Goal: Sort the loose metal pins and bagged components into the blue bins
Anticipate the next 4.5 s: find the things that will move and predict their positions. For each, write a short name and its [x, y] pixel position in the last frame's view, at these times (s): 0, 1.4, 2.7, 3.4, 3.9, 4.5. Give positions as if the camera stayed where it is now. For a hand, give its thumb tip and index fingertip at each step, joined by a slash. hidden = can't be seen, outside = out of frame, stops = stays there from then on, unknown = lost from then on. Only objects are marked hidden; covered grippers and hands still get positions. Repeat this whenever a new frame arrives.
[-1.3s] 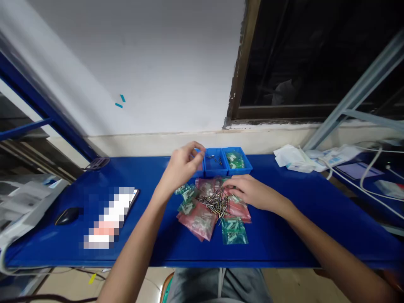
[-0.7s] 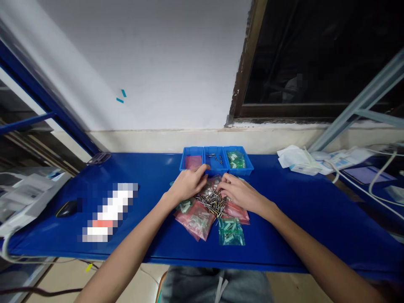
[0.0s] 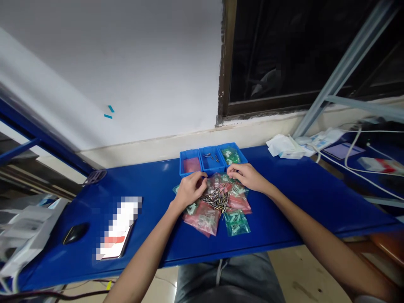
metal pin: hidden hidden [217, 180] [223, 174] [225, 172] [220, 178]
left hand: [206, 180]/[208, 179] [215, 183]/[215, 184] [216, 183]/[216, 181] [221, 172]/[221, 172] [221, 170]/[225, 165] [219, 183]/[218, 182]
right hand: [231, 173]/[229, 177] [222, 181]/[220, 184] [220, 183]/[221, 186] [223, 179]/[219, 178] [227, 173]/[226, 177] [223, 180]/[221, 184]

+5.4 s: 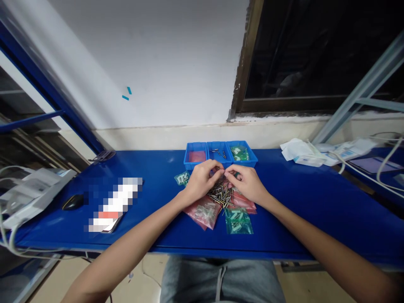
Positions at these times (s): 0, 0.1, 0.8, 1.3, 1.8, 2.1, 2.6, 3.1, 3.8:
left hand: [223, 170]/[224, 171] [223, 172]/[224, 173] [224, 172]/[226, 171] [219, 169]/[222, 162] [209, 163]/[212, 160] [214, 173]/[216, 173] [215, 174]/[217, 174] [216, 175]/[217, 175] [218, 176]/[215, 173]
right hand: [227, 173]/[225, 177] [228, 172]/[225, 176] [225, 175]/[223, 176] [229, 166]/[226, 167] [228, 166]/[225, 167] [226, 177]/[223, 179] [226, 179]/[226, 181] [229, 177]/[227, 182] [226, 176]/[224, 180]

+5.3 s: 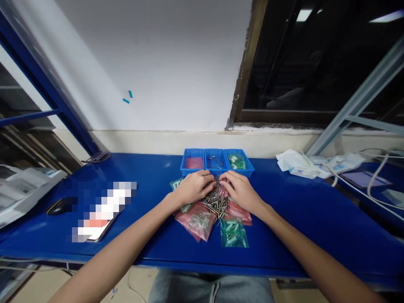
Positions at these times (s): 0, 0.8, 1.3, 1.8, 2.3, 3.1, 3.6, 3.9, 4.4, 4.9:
metal pin: [218, 182] [219, 178] [218, 177] [219, 178] [219, 178] [219, 178] [219, 177] [218, 177] [218, 177] [213, 157]
left hand: [215, 182]/[214, 184] [217, 183]/[218, 180] [216, 179]/[216, 179] [219, 178]/[219, 173] [215, 180]/[216, 181] [219, 180]/[218, 178] [218, 181]/[218, 178] [213, 174]/[221, 166] [219, 178]/[219, 176] [201, 161]/[200, 155]
right hand: [222, 180]/[220, 182] [221, 180]/[222, 186] [220, 180]/[218, 181] [221, 181]/[220, 186] [221, 181]/[221, 188] [222, 180]/[220, 183] [223, 178]/[221, 181] [221, 179]/[219, 179] [219, 181]/[217, 184] [222, 161]/[221, 160]

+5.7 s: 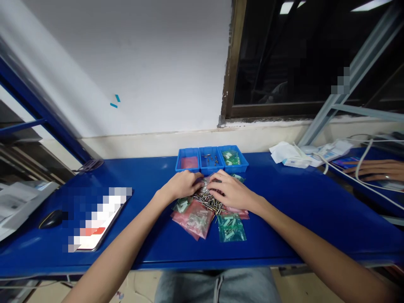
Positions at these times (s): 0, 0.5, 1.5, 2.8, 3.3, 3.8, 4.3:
pink bag of components: [205, 186] [204, 185] [202, 181] [210, 169] [213, 172] [208, 165] [207, 169]
left hand: [202, 182]/[204, 177] [202, 179]/[203, 179] [201, 170]/[200, 173] [198, 171]/[210, 159] [204, 174]/[214, 165] [207, 169]/[202, 154] [206, 165]/[201, 175]
right hand: [211, 190]/[207, 191] [212, 191]/[209, 195] [212, 181]/[213, 186] [216, 172]/[214, 168] [227, 163]/[215, 159] [220, 169]/[216, 167] [217, 172]/[219, 155]

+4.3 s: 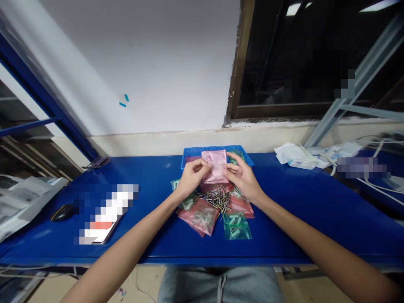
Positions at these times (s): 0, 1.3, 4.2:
pink bag of components: [215, 167] [214, 166] [192, 160]
left hand: [213, 164]/[207, 173] [206, 159]/[203, 151] [178, 234]/[175, 247]
right hand: [223, 171]/[225, 154] [218, 167]/[222, 149] [222, 176]/[223, 175]

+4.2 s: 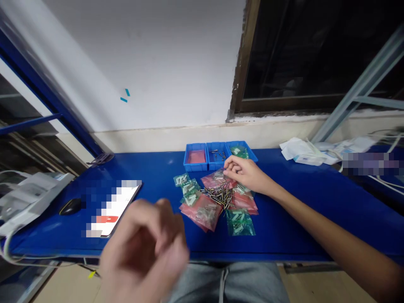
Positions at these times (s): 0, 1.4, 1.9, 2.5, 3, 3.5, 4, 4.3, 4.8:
green bag of components: [240, 187] [229, 170] [223, 163] [227, 164] [225, 166] [227, 167] [225, 164] [228, 168] [226, 165]
left hand: [181, 230]/[178, 243] [225, 175]/[224, 165] [216, 157]/[218, 155] [219, 173]/[225, 161] [220, 170]/[224, 156] [220, 171]/[224, 159] [222, 168]/[220, 162] [226, 176]/[228, 161] [223, 168]/[220, 154]
right hand: [225, 172]/[226, 171] [231, 173]/[224, 165] [226, 167]/[227, 169] [227, 170]/[225, 171] [228, 169]/[226, 167] [233, 164]/[229, 161] [228, 167]/[228, 171] [229, 166]/[231, 171] [231, 164]/[232, 161]

